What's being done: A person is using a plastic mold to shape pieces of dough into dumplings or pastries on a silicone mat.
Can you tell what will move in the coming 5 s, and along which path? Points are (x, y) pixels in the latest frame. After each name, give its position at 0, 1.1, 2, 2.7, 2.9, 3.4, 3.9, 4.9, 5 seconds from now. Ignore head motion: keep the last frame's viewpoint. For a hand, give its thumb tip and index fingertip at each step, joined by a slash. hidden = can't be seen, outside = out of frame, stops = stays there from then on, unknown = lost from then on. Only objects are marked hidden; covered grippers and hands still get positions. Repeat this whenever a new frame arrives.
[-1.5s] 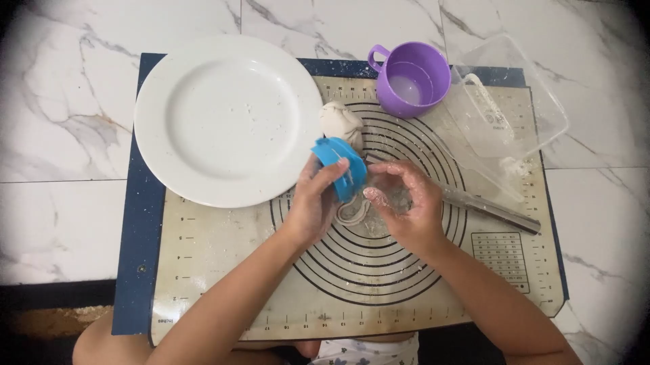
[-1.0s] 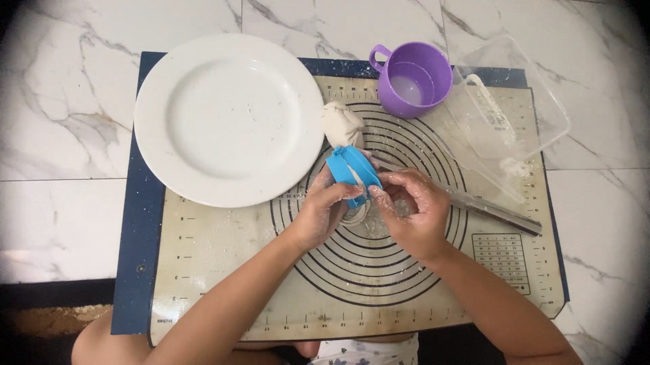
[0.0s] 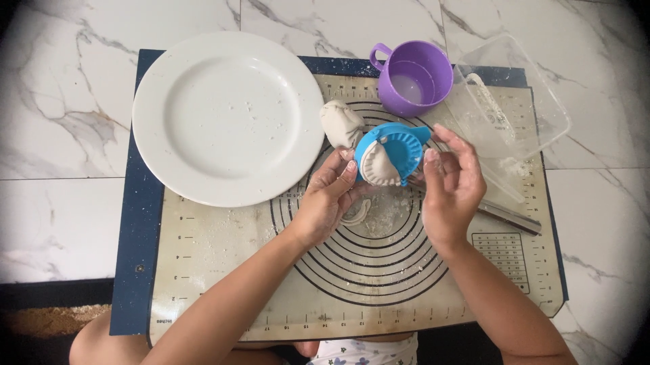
blue plastic dumpling mold: (390, 153) (365, 140) (321, 145) (344, 230) stops
crimped half-moon dumpling: (378, 166) (392, 173) (387, 162) (382, 158) (370, 164) (366, 170) stops
left hand: (356, 160)/(369, 157) (345, 154)/(350, 154) (295, 131)/(306, 139) (367, 158)/(366, 146) (376, 164)/(371, 156) (378, 173)/(371, 166) stops
right hand: (436, 153)/(437, 135) (381, 178)/(393, 166) (394, 161)/(392, 149) (399, 159)/(402, 151) (388, 172)/(391, 162) (385, 174)/(388, 168) (393, 172)/(394, 168) (383, 173)/(382, 165) (385, 173)/(382, 168)

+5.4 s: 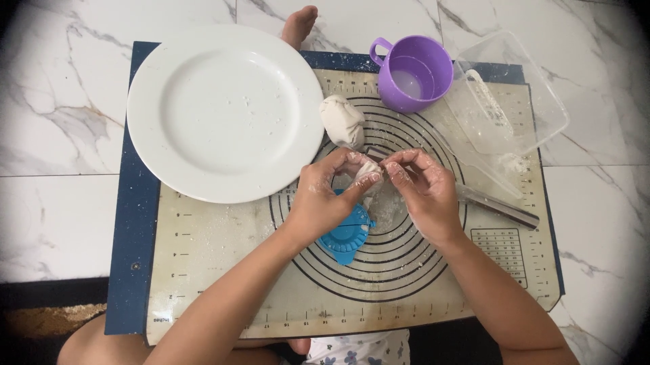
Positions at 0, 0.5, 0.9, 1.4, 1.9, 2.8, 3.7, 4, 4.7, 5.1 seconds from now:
left hand: (379, 175)/(376, 166) (379, 178)/(376, 167) (379, 174)/(373, 163) (375, 171)/(368, 160) (377, 178)/(370, 156) (373, 179)/(367, 154) (371, 176)/(363, 151) (369, 173)/(362, 150) stops

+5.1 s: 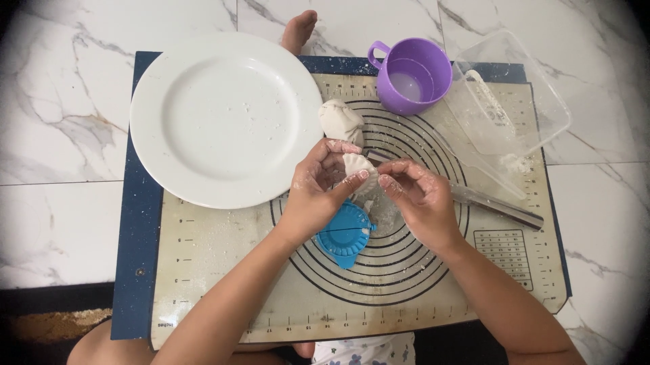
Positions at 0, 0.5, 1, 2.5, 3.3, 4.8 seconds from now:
crimped half-moon dumpling: (360, 171) (360, 179) (356, 176) (357, 182) (361, 185) (360, 187)
left hand: (366, 175)/(358, 152) (370, 186)/(360, 155) (367, 181)/(357, 150) (368, 184)/(360, 150) (369, 187)/(363, 151) (372, 188)/(360, 151)

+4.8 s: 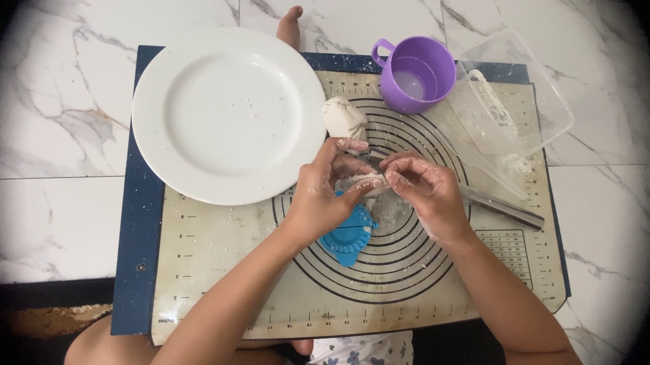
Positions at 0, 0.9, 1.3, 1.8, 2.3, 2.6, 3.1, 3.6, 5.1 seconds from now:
left hand: (376, 185)/(364, 148) (379, 194)/(363, 147) (380, 196)/(363, 147) (378, 194)/(364, 145) (377, 195)/(365, 145) (372, 193)/(362, 144) (371, 191)/(360, 141) (373, 197)/(358, 139) (368, 180)/(347, 132)

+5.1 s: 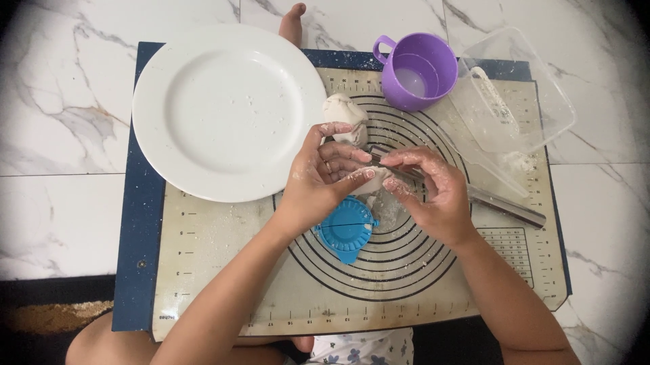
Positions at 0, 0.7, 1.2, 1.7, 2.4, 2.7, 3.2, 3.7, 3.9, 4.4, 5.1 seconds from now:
blue plastic dumpling mold: (345, 226) (345, 226) (345, 226) (345, 226) (345, 226) (345, 226) (345, 226) (345, 226) (354, 224) (356, 183) (347, 178)
crimped half-moon dumpling: (370, 180) (368, 185) (368, 184) (367, 184) (392, 171) (368, 167) (323, 149) (308, 154) stops
translucent plastic knife: (482, 160) (482, 160) (482, 160) (482, 160) (482, 160) (482, 160) (482, 160) (482, 160) (482, 160) (482, 147) (482, 138)
left hand: (370, 177)/(349, 128) (374, 184)/(363, 144) (373, 184)/(363, 143) (373, 185)/(364, 142) (386, 185)/(383, 166) (370, 170)/(367, 154) (331, 153)/(327, 143) (358, 199)/(342, 166) (354, 230)/(343, 188) (359, 186)/(347, 172) (354, 151)/(366, 152)
right hand: (385, 184)/(388, 166) (382, 177)/(379, 165) (383, 179)/(385, 149) (383, 180)/(373, 167) (411, 165)/(416, 147) (386, 182)/(388, 155) (354, 221)/(353, 192) (445, 150)/(457, 138) (452, 152)/(467, 139) (451, 151)/(462, 135) (450, 122)/(454, 119)

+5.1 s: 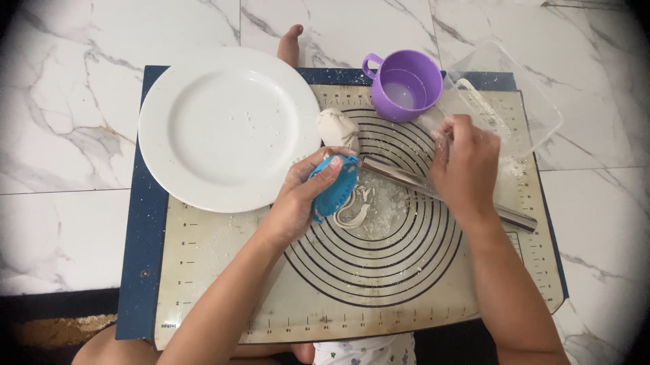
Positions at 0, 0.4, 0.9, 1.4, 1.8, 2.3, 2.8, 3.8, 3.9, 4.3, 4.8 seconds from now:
blue plastic dumpling mold: (335, 187) (330, 185) (332, 188) (332, 186) (331, 183) (333, 192) (332, 194) (343, 189) (343, 189) (339, 196) (346, 201)
translucent plastic knife: (462, 147) (410, 188) (405, 188) (410, 190) (412, 191) (412, 198) (409, 203) (414, 213) (419, 213) (428, 206) (420, 203)
left hand: (342, 162)/(355, 163) (344, 165)/(351, 166) (352, 171)/(355, 179) (358, 172)/(349, 182) (356, 173)/(343, 181) (353, 173)/(348, 180) (350, 171)/(349, 176) (354, 180)/(349, 196) (354, 181)/(350, 194) (343, 170)/(350, 178) (357, 170)/(361, 186)
right hand: (436, 133)/(440, 130) (392, 181)/(379, 172) (382, 183)/(365, 172) (384, 181)/(365, 171) (387, 184)/(365, 173) (386, 192)/(353, 176) (381, 183)/(353, 174) (385, 192)/(369, 181) (384, 196)/(370, 182) (378, 184)/(383, 178) (375, 191)/(383, 186)

